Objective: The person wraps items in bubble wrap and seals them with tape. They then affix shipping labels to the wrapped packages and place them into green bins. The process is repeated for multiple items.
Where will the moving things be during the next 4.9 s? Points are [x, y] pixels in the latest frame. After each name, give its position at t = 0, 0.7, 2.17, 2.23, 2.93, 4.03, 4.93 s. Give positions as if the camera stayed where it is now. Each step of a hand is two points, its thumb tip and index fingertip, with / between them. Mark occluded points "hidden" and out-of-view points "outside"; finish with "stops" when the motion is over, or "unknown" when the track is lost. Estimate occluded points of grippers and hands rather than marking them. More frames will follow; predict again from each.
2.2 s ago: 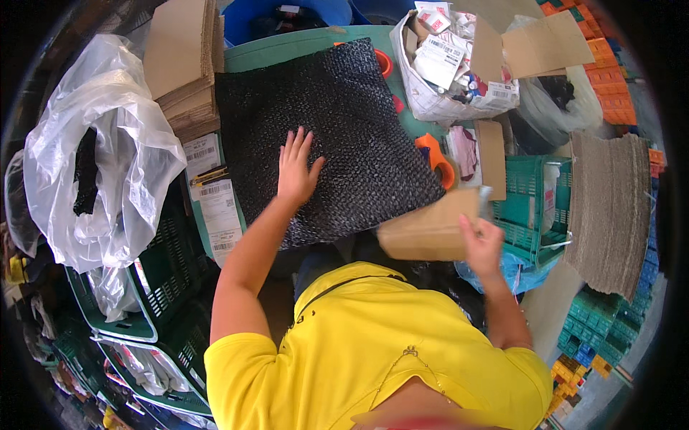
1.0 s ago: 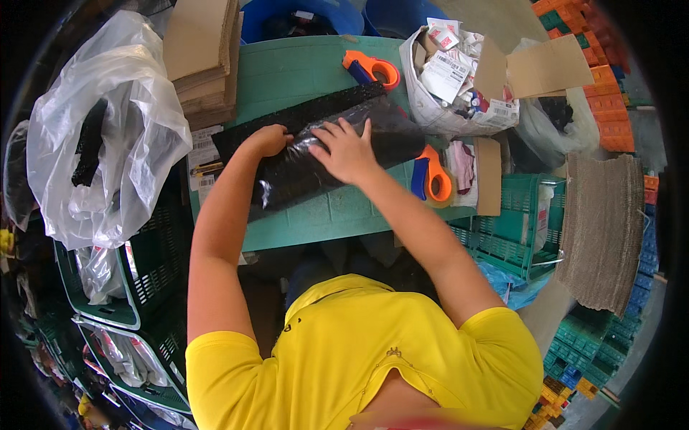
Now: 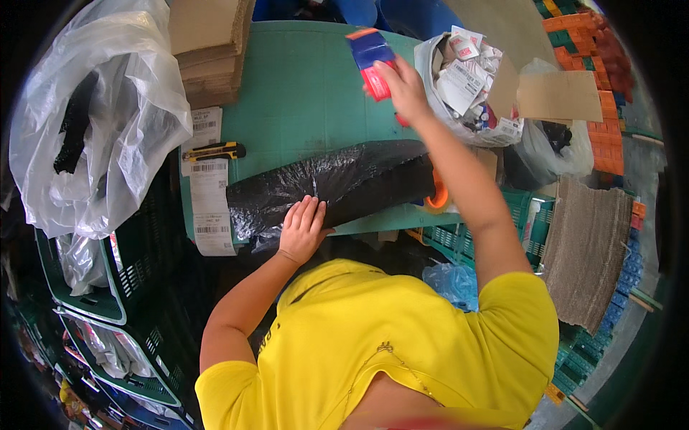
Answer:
black bubble wrap sheet: [328, 190] [325, 183] [327, 161] [327, 159] [312, 93] [325, 185] [314, 160]
tape dispenser with red tape: [374, 62] [354, 136] [353, 220] [352, 218] [327, 159] [308, 83] [308, 83]
left hand: [330, 232]/[323, 204] [330, 215]/[322, 186] [359, 139]/[331, 131] [349, 124]/[328, 128] [288, 118]/[281, 67] [326, 209]/[316, 202] [305, 157]/[268, 149]
right hand: [376, 82]/[377, 83] [388, 141]/[371, 154] [359, 248]/[358, 241] [359, 246]/[357, 239] [334, 169]/[327, 173] [292, 164]/[305, 147] [384, 185]/[393, 164]

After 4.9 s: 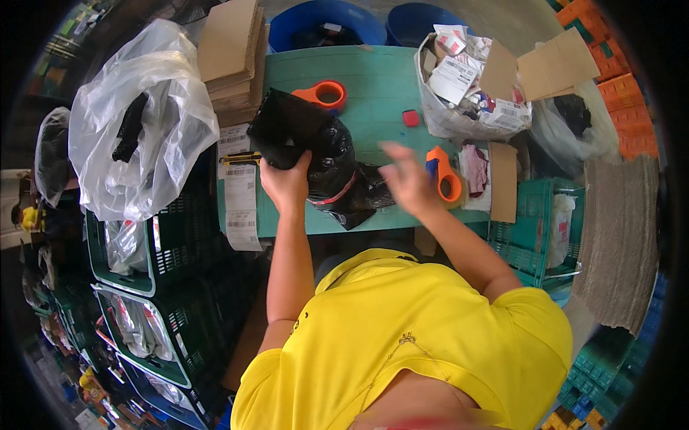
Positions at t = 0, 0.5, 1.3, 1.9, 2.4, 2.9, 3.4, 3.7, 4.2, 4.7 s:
black bubble wrap sheet: [318, 156] [368, 194] [339, 155] [340, 167] [345, 177] [347, 174] [345, 188] [353, 181] [354, 192] [333, 168]
tape dispenser with clear tan tape: [445, 177] [406, 98] [381, 173] [395, 247] [398, 172] [390, 267] [371, 199] [396, 236] [403, 177] [403, 177]
left hand: [308, 153]/[281, 149] [359, 218]/[366, 196] [339, 165]/[302, 130] [336, 174]/[314, 135] [348, 184]/[308, 161] [337, 171]/[331, 144] [344, 184]/[335, 145] [344, 182]/[344, 146] [317, 200]/[338, 196] [320, 214]/[303, 170]
right hand: [384, 175]/[389, 154] [441, 134]/[426, 130] [385, 160]/[392, 170] [403, 233]/[413, 231] [404, 157]/[404, 163] [414, 250]/[411, 247] [416, 172]/[414, 191] [409, 231]/[414, 225] [386, 171]/[371, 173] [366, 183]/[358, 165]

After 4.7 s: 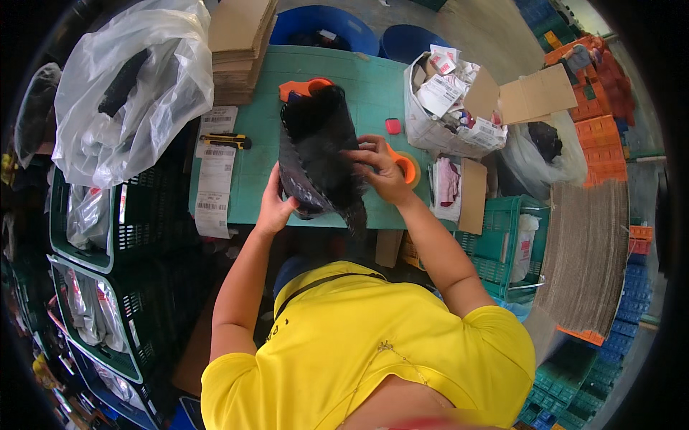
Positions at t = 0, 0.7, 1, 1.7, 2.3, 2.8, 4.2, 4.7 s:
black bubble wrap sheet: [320, 156] [324, 164] [326, 162] [321, 164] [346, 201] [322, 176] [334, 176] [341, 184]
tape dispenser with clear tan tape: [403, 167] [403, 167] [403, 167] [403, 167] [392, 141] [398, 222] [367, 271] [394, 189]
left hand: [302, 198]/[287, 156] [307, 164]/[296, 145] [305, 166]/[297, 150] [329, 185]/[306, 148] [338, 227]/[359, 201] [314, 174]/[319, 148] [328, 165]/[320, 133] [332, 198]/[290, 167]
right hand: [349, 175]/[344, 157] [390, 168]/[400, 159] [406, 176]/[416, 154] [325, 173]/[336, 162] [392, 155]/[396, 151] [401, 215]/[397, 227] [378, 272]/[374, 276] [402, 167]/[392, 179]

